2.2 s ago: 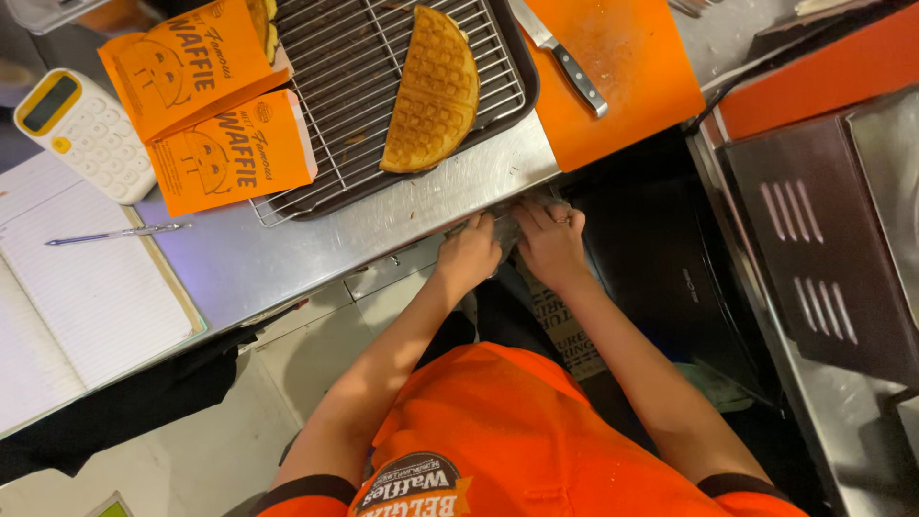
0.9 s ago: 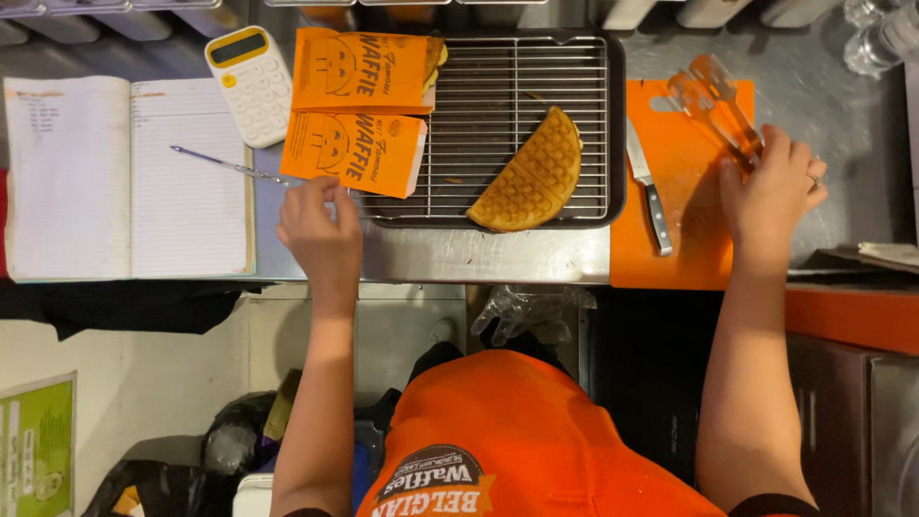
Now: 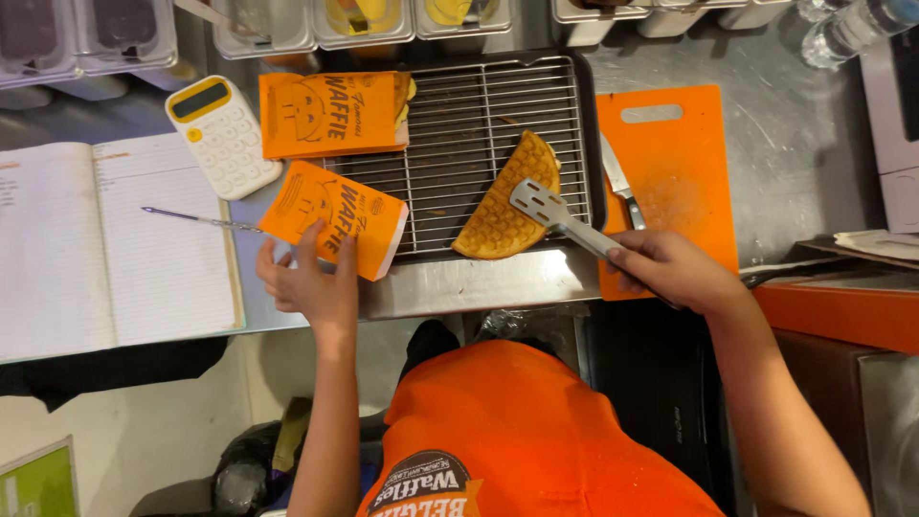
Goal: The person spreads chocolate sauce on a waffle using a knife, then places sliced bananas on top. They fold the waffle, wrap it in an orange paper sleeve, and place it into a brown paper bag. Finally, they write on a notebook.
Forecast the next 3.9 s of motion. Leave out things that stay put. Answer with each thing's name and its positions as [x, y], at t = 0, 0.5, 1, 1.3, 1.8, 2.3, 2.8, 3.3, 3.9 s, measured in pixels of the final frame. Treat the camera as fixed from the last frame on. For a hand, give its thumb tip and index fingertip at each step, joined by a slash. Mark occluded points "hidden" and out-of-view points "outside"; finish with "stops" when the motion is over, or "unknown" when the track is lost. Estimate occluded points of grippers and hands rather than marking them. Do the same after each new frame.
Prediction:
folded half-moon waffle: [510, 204] [493, 192] [486, 187] [473, 193] [476, 189] [489, 193] [495, 182] [473, 229] [470, 258]
orange paper waffle sleeve: [333, 218] [346, 214] [341, 212] [354, 224] [368, 238] [395, 234] [420, 234] [386, 259] [395, 291]
metal tongs: [582, 233] [542, 249] [524, 256] [510, 261] [499, 267] [496, 274] [502, 265] [524, 271] [518, 287]
left hand: [349, 241]/[318, 226] [401, 251]/[363, 229] [400, 236]/[386, 233] [383, 225]/[377, 232] [420, 214]/[407, 221] [457, 218]/[449, 223] [435, 220]/[430, 174] [401, 259]/[414, 237] [394, 248]/[399, 251]
right hand: [613, 254]/[605, 263] [559, 270]/[549, 273] [534, 279]/[525, 276] [523, 289]/[516, 285] [509, 299]/[501, 291] [504, 302]/[496, 301] [522, 308]/[517, 295] [574, 296]/[560, 268] [573, 307]/[558, 290]

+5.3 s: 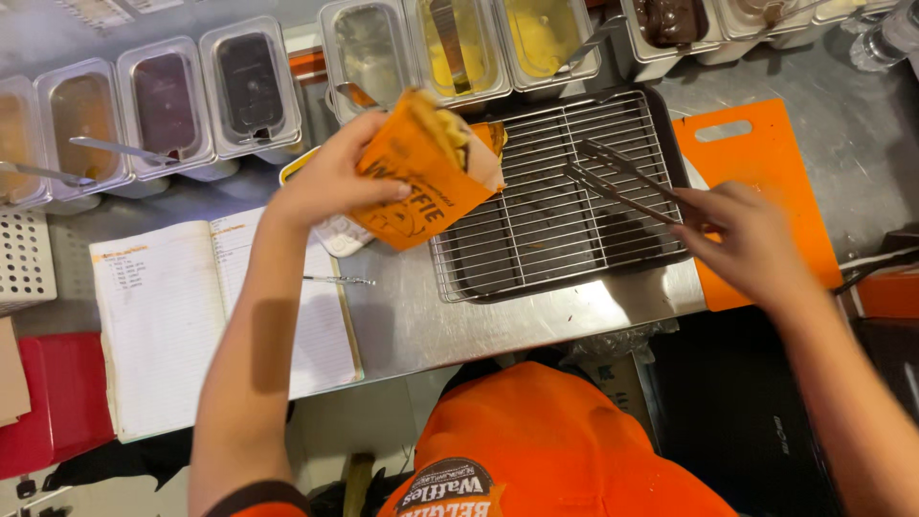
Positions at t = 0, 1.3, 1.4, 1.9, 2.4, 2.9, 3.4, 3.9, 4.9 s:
folded half-moon waffle: [442, 129] [474, 189] [468, 213] [476, 169] outside outside outside [475, 125] hidden
orange paper waffle sleeve: [419, 180] [441, 207] [452, 230] [464, 202] outside outside outside [439, 153] hidden
orange paper sleeve with waffle: [488, 139] [449, 165] [440, 187] [451, 137] outside outside outside [422, 55] hidden
left hand: [406, 198]/[414, 142] [453, 234]/[434, 157] [471, 238]/[443, 163] [485, 194]/[454, 131] outside outside outside [482, 177]/[418, 87] [36, 362]/outside
right hand: [680, 234]/[680, 195] [472, 250]/[504, 199] [478, 239]/[513, 172] [498, 197]/[511, 118] [558, 83]/outside [552, 94]/[559, 16] [476, 21]/outside [507, 160]/[525, 106] unknown

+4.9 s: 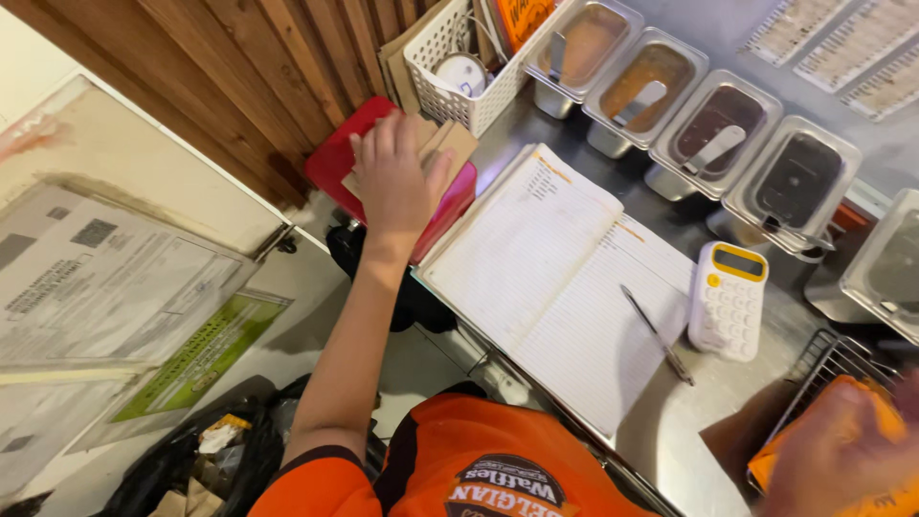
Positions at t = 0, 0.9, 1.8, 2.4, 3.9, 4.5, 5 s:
stack of brown paper napkins: [428, 152] [492, 160] [493, 225] stops
brown paper bag: hidden hidden [419, 33] [407, 31] [406, 45] [400, 46] [374, 18]
left hand: [457, 161]/[426, 125] [479, 193]/[467, 171] [382, 61]/[381, 57] [375, 57]/[377, 51] [385, 79]/[385, 68] [392, 78]/[387, 74] [340, 25]/[334, 23]

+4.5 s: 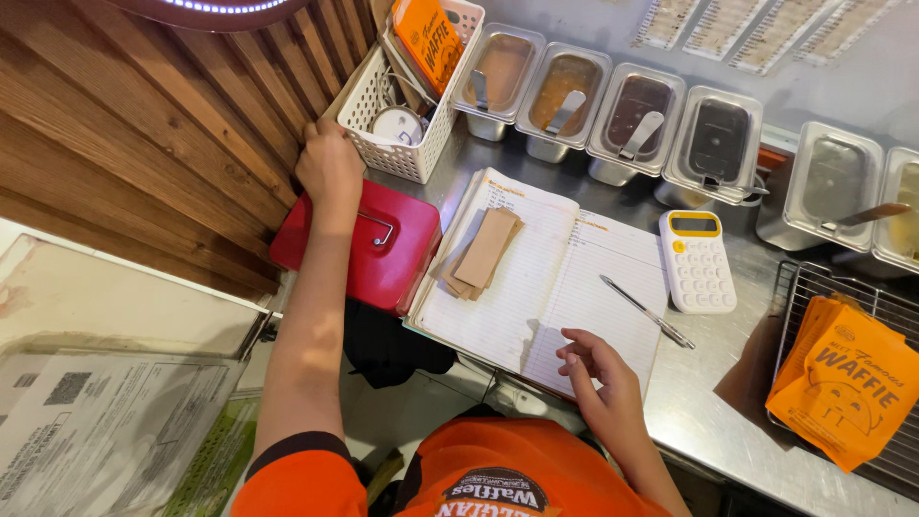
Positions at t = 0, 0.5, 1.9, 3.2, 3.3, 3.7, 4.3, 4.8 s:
brown paper bag: [342, 101] [335, 92] [785, 414] [838, 412] [857, 435] [806, 374] [795, 347] [654, 366]
left hand: [340, 133]/[335, 130] [303, 106]/[297, 105] [825, 385]/[804, 392] [911, 398]/[876, 413] outside/[917, 431] outside outside [648, 307]/[634, 275]
right hand: [572, 359]/[567, 333] [579, 354]/[570, 333] [804, 416]/[795, 378] outside/[885, 485] outside/[878, 478] [832, 454]/[812, 399] [804, 396]/[798, 347] [783, 467]/[763, 431]

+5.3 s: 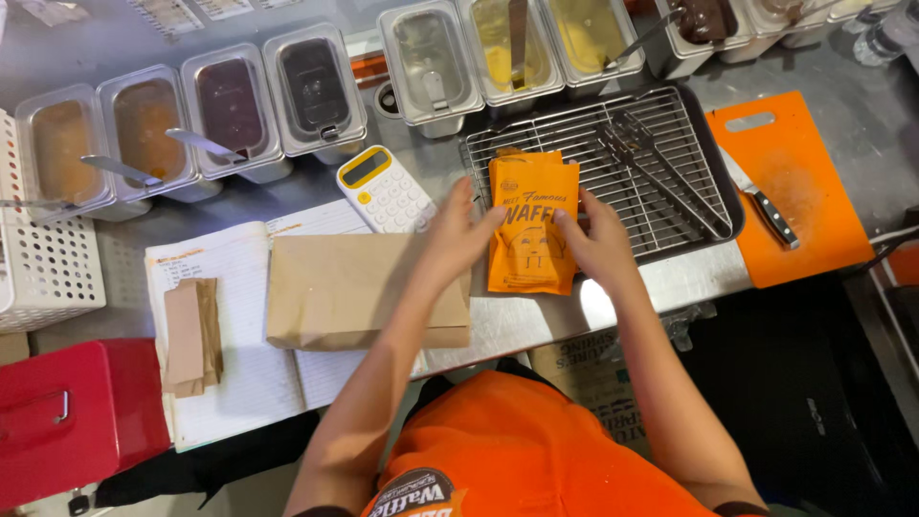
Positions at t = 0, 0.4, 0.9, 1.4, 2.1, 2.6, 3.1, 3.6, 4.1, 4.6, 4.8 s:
folded half-moon waffle: hidden hidden [568, 212] [638, 180] [646, 193] [657, 213] [512, 271] [462, 308] hidden hidden hidden
orange paper waffle sleeve: [534, 227] [537, 229] [579, 217] [603, 201] [602, 138] [533, 266] [473, 310] [414, 349] [427, 387] hidden hidden
orange paper sleeve with waffle: [526, 158] [539, 155] [586, 176] [585, 156] [533, 75] [512, 193] [472, 247] [415, 299] [431, 356] hidden hidden
brown paper bag: [362, 292] [362, 292] [362, 292] [351, 282] [459, 255] [467, 312] [422, 321] [469, 324] [468, 355] [498, 382] [482, 375]
left hand: [494, 214]/[465, 182] [540, 209]/[505, 186] [565, 237]/[548, 165] [470, 332]/[476, 305] [393, 314]/[395, 303] [388, 338]/[396, 325] [407, 351]/[388, 281] [431, 337]/[393, 301] [395, 364]/[393, 349] [481, 433]/[482, 399] [462, 422]/[467, 410]
right hand: [560, 215]/[573, 194] [545, 230]/[554, 196] [556, 240]/[601, 187] [581, 228]/[628, 181] [756, 100]/[662, 18] [580, 207]/[567, 75] [503, 310]/[470, 197] [521, 320]/[481, 194] [583, 343]/[540, 323] [588, 442]/[553, 427] [568, 441]/[526, 423]

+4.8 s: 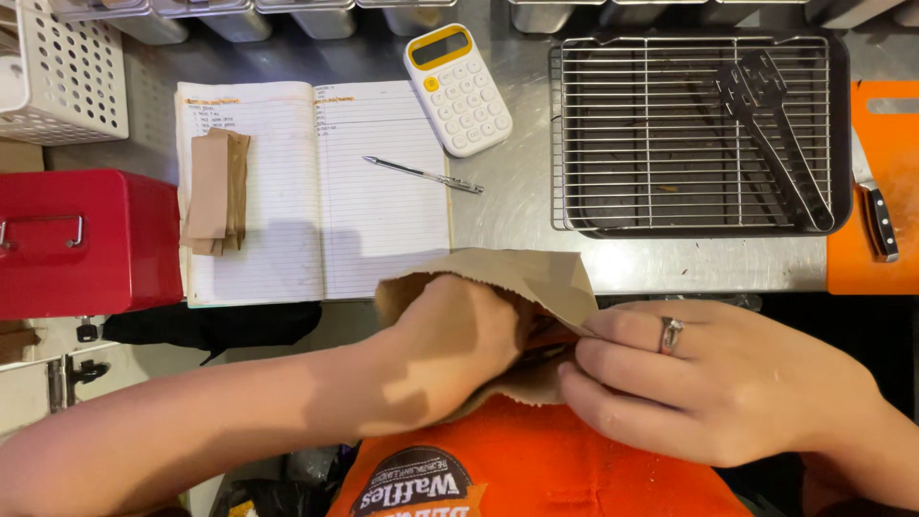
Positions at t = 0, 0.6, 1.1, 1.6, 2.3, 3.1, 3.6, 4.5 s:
brown paper bag: [524, 309] [419, 330] [531, 318] [535, 316] [516, 329] [510, 325] [534, 327] [559, 333]
left hand: [481, 350]/[488, 341] [395, 342]/[401, 310] [461, 362]/[479, 327] [435, 364]/[460, 327] [412, 362]/[432, 346] [451, 311]/[462, 266] [443, 313]/[440, 285] [559, 327]/[560, 303]
right hand: [614, 400]/[576, 369] [511, 341]/[498, 317] [630, 391]/[618, 365] [603, 398]/[584, 344] [611, 411]/[587, 348] [555, 348]/[577, 305] [606, 284]/[578, 257] [574, 274]/[578, 267]

